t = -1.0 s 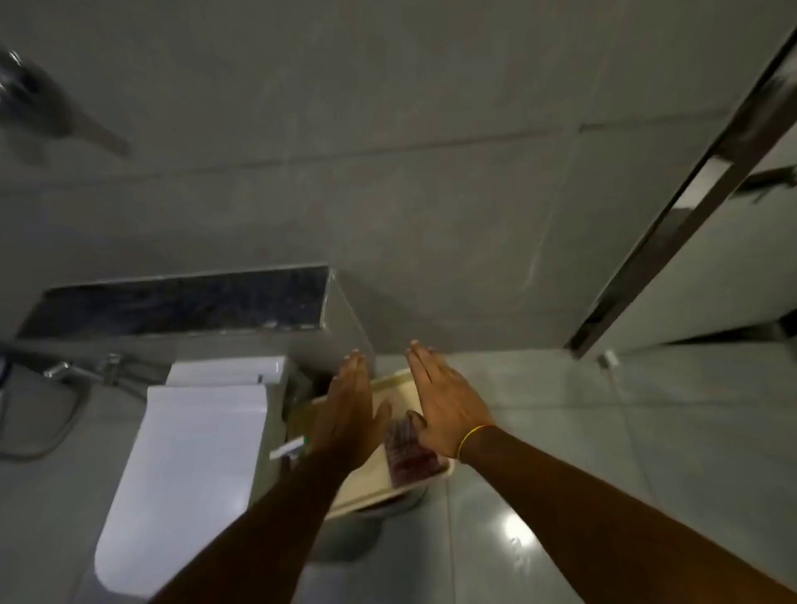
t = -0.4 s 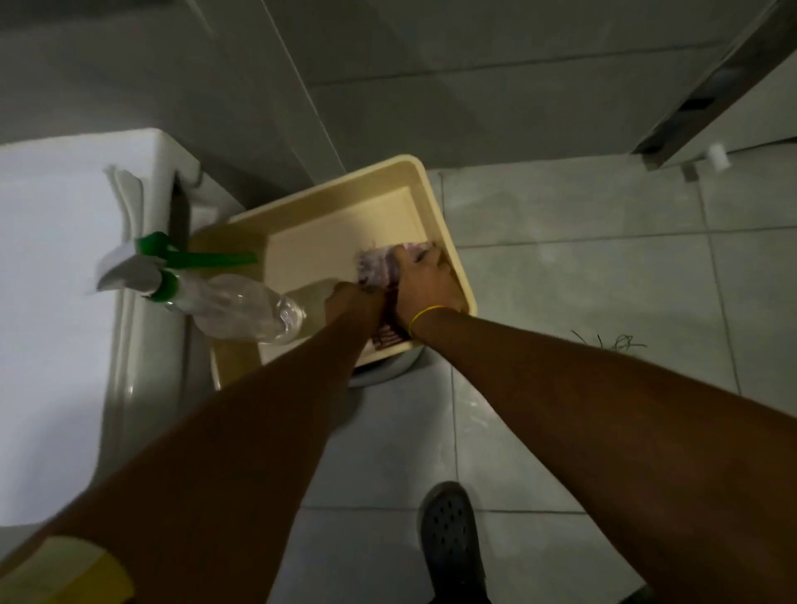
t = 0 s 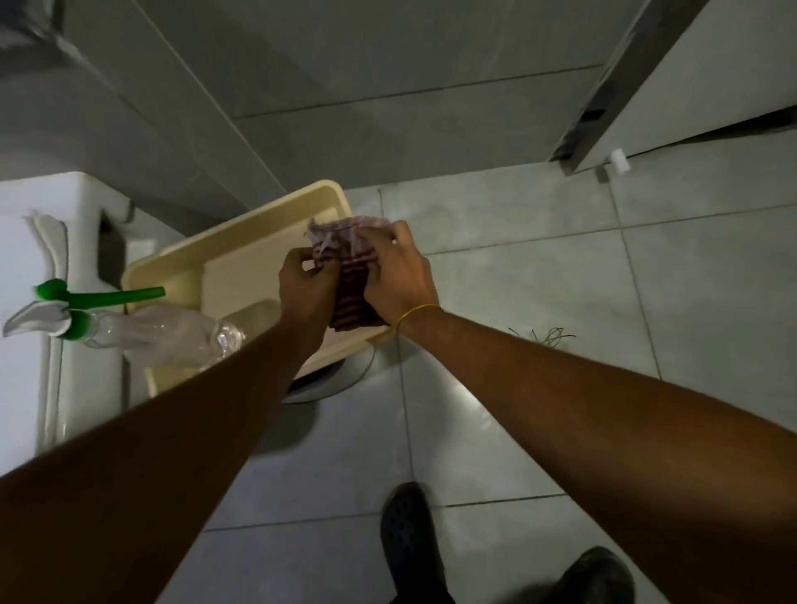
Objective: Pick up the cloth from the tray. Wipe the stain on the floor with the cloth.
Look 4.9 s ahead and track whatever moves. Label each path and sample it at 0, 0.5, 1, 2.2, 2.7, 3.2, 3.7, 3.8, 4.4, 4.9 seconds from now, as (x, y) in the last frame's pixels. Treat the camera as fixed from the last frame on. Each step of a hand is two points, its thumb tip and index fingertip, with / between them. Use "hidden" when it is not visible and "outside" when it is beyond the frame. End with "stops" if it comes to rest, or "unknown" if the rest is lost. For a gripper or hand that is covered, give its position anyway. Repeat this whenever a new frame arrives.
red and white checked cloth: (351, 274) (526, 365) (512, 374) (562, 418) (575, 341) (513, 356) (583, 395) (559, 421) (598, 354) (506, 350)
left hand: (333, 256)/(327, 255) (515, 376)/(510, 344) (495, 417)/(478, 386) stops
right hand: (379, 274)/(358, 234) (536, 359)/(530, 350) (497, 389)/(508, 356) (542, 432)/(561, 402) (555, 363)/(578, 339) (498, 373)/(512, 343) (560, 419)/(576, 389) (542, 442)/(555, 407) (579, 367)/(601, 342) (507, 367)/(513, 333)

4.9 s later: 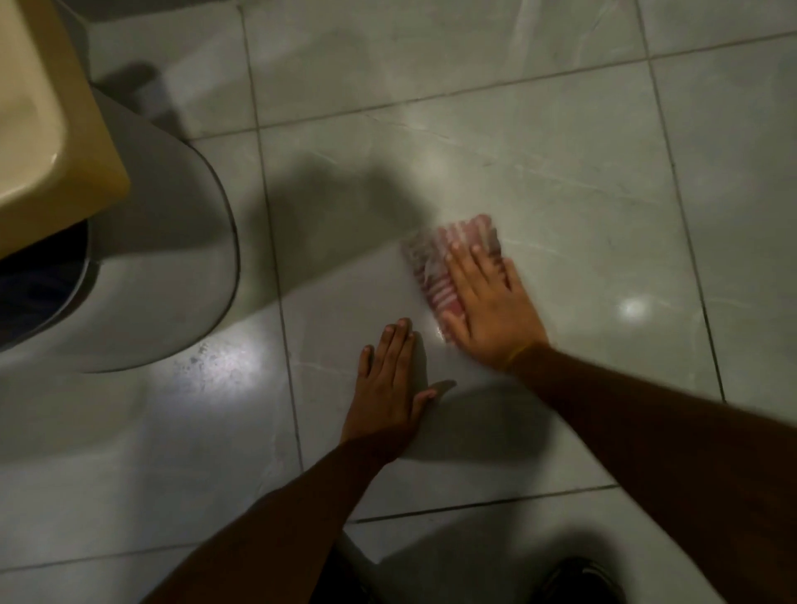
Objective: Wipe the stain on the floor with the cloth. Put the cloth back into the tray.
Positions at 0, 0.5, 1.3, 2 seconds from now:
red and white checked cloth: (456, 271) (499, 377) (480, 340) outside
left hand: (432, 382)/(409, 331) (427, 367)/(408, 336) (448, 293)/(444, 312) outside
right hand: (455, 298)/(467, 242) (462, 404)/(497, 360) (510, 261)/(509, 300) outside

